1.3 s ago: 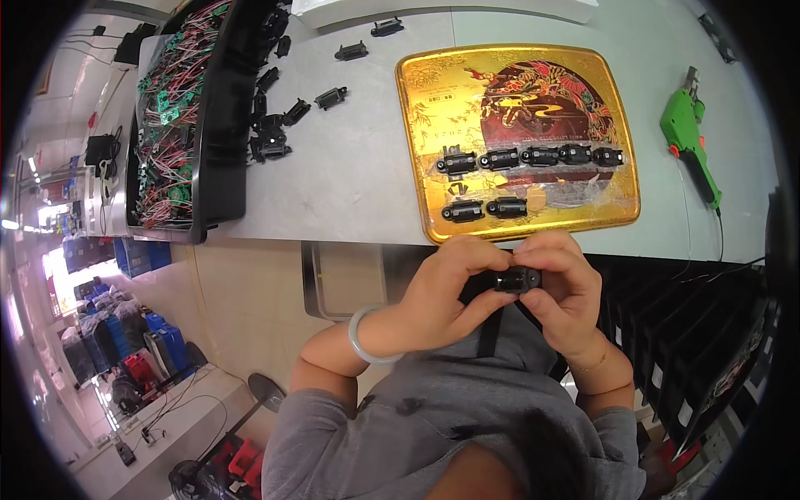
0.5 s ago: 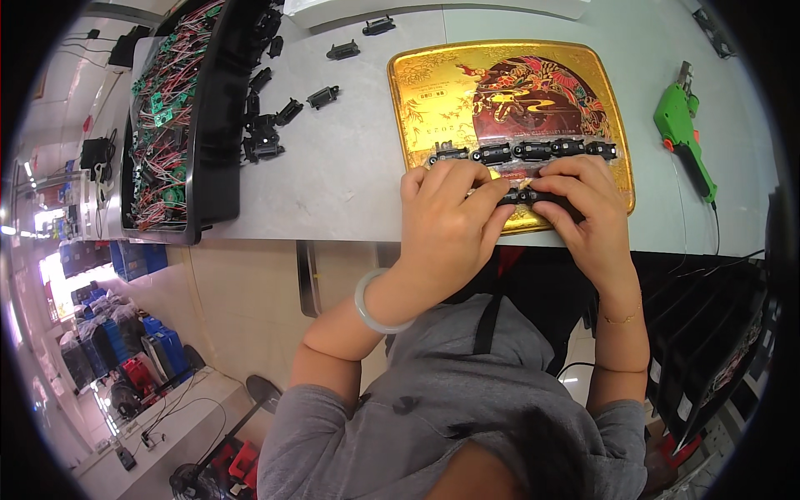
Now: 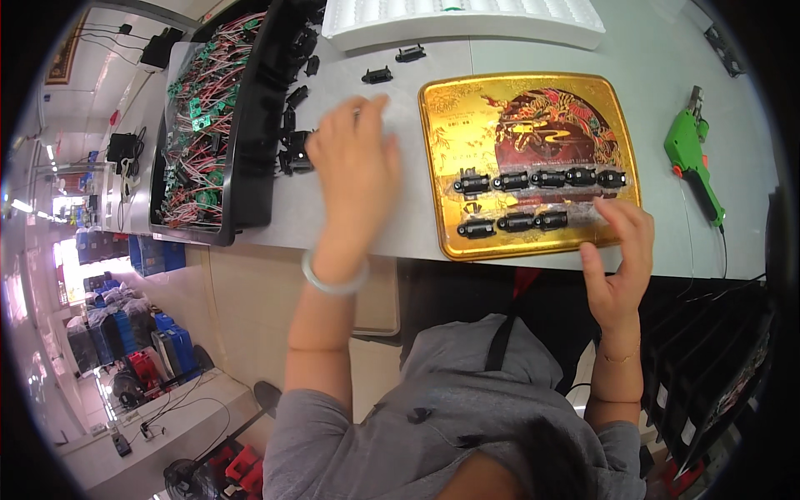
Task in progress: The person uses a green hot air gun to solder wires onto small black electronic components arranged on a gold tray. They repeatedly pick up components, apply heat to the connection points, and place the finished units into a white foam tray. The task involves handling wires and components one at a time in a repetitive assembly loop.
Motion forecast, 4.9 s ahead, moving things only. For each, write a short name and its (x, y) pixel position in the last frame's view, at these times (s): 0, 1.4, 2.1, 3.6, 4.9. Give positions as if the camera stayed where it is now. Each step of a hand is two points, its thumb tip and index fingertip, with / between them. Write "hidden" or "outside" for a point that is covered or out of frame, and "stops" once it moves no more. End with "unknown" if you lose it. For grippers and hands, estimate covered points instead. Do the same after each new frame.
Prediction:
small black component: (376, 76) (371, 78) (555, 310) (621, 214) (623, 215)
left hand: (391, 137)/(390, 109) (365, 89)/(368, 63) (520, 323)/(547, 305) outside (518, 265)/(524, 269)
right hand: (583, 245)/(598, 207) (592, 227)/(593, 213) (535, 320)/(545, 289) (626, 237)/(641, 217) (588, 301)/(578, 296)

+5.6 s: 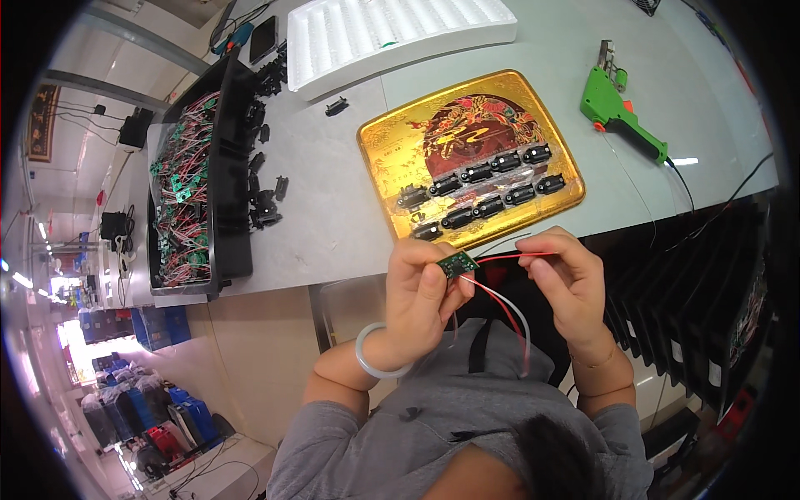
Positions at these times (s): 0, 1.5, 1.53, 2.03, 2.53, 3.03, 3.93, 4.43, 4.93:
gold decorated tray: (470, 160) (470, 160) (470, 160) (470, 160) (470, 160) (470, 160) (479, 169) (485, 171) (474, 151)
green soldering gun: (605, 100) (605, 100) (605, 100) (605, 100) (605, 100) (605, 100) (647, 183) (652, 185) (639, 142)
green circuit board with wires: (458, 265) (433, 312) (434, 315) (422, 296) (362, 284) (329, 251) (378, 262) (407, 269) (408, 260)
thin solder wire: (638, 190) (638, 190) (638, 190) (632, 257) (627, 221) (644, 190) hidden hidden hidden
left hand: (433, 270)/(445, 261) (403, 286)/(400, 289) (402, 285)/(399, 288) (381, 264)/(381, 270) (322, 245)/(328, 257) (339, 180)/(339, 191) (380, 143)/(385, 155) (433, 176)/(431, 188) (439, 177)/(438, 189)
right hand: (535, 264)/(523, 244) (757, 170)/(755, 166) (753, 167)/(750, 163) (723, 219)/(724, 216) (641, 271)/(653, 263) (652, 170)/(671, 127) (598, 236)/(606, 169) (618, 246)/(619, 173) (615, 205)/(600, 141)

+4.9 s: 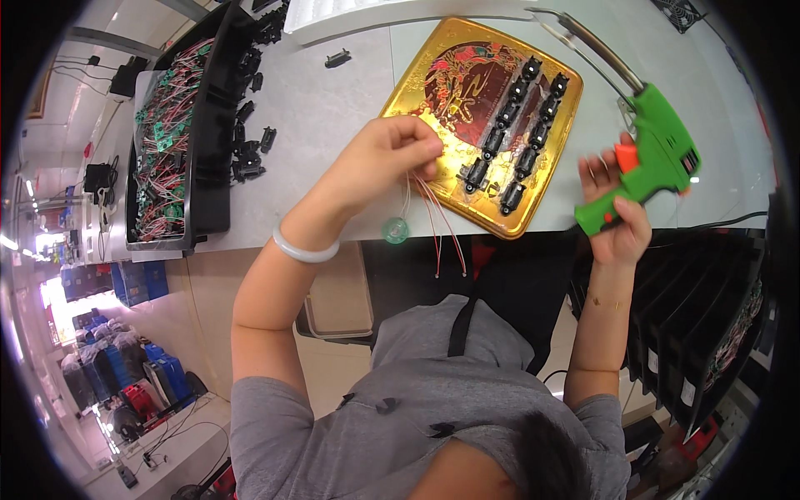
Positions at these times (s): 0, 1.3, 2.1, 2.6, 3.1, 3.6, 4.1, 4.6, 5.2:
green soldering gun: (660, 147) (633, 283) (629, 280) (627, 283) (650, 285) (648, 282) stops
green circuit board with wires: (396, 230) (461, 207) (461, 207) (460, 207) (459, 205) (460, 206) (458, 231) (462, 237) (478, 237)
left hand: (441, 144)/(438, 157) (492, 202)/(487, 202) (494, 202)/(485, 202) (494, 202)/(485, 202) (492, 200)/(485, 200) (494, 201)/(485, 201) (490, 222)/(488, 213) (480, 225)/(480, 218) (492, 231)/(490, 226)
right hand: (624, 206)/(617, 137) (609, 322)/(597, 299) (605, 319)/(592, 298) (602, 323)/(590, 306) (634, 330)/(611, 284) (633, 327)/(609, 281) (633, 326)/(609, 280) (636, 333)/(608, 285) (653, 319)/(612, 288)

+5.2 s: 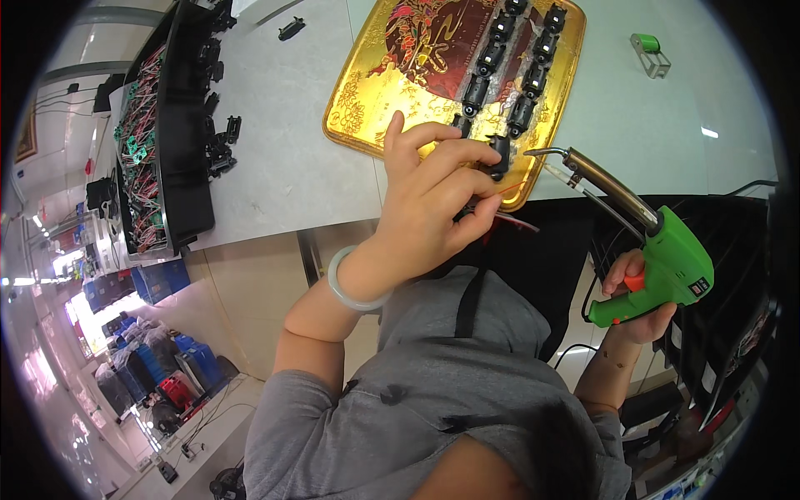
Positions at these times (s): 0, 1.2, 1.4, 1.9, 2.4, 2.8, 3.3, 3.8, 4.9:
green soldering gun: (674, 260) (616, 191) (625, 182) (686, 257) (668, 266) (663, 255) (661, 251) (657, 248) (675, 260)
green circuit board with wires: (468, 209) hidden hidden (456, 196) stops
left hand: (486, 200)/(480, 195) (483, 193)/(484, 190) (485, 192)/(486, 188) (472, 190)/(483, 180) (468, 195)/(483, 177) (468, 193)/(485, 175) (469, 191)/(479, 176) stops
right hand: (679, 307)/(635, 264) (558, 238)/(569, 160) (563, 230)/(572, 152) (667, 307)/(634, 228) (669, 315)/(625, 271) (667, 302)/(622, 272) (666, 298)/(620, 273) (666, 293)/(617, 274) (678, 310)/(631, 251)

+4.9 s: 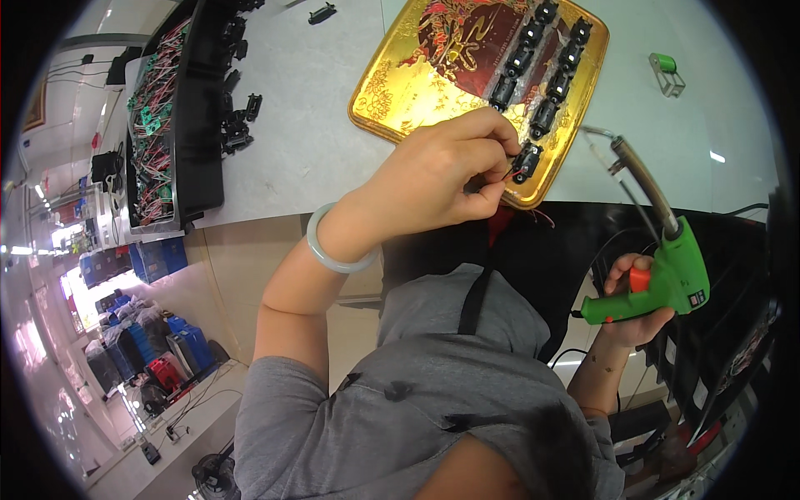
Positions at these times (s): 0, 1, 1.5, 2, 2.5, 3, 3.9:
green soldering gun: (678, 271) (659, 163) (677, 264) (657, 277) (657, 275) (664, 276) (683, 181)
right hand: (678, 320)/(636, 260) (670, 218)/(605, 148) (679, 316)/(640, 250) (659, 324)/(621, 264) (660, 322)/(613, 268) (665, 323)/(630, 263) (695, 241)/(636, 162)

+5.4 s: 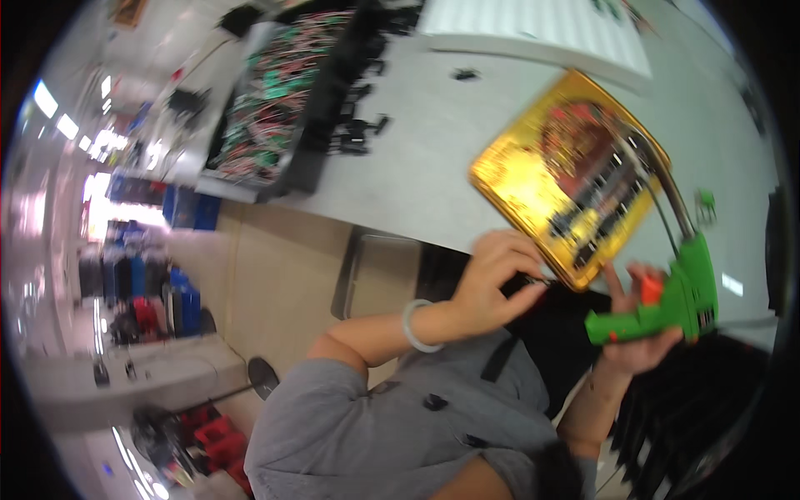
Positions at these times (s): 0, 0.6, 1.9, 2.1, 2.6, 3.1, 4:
green soldering gun: (686, 290) (715, 277) stops
green circuit board with wires: hidden hidden (628, 11) (635, 17) outside outside hidden
left hand: (537, 287)/(535, 275) (190, 46)/(187, 44) (630, 18)/(629, 7) (629, 23)/(633, 20) outside outside unknown
right hand: (683, 343)/(666, 271) (708, 311)/(693, 256) (704, 313)/(690, 268) stops

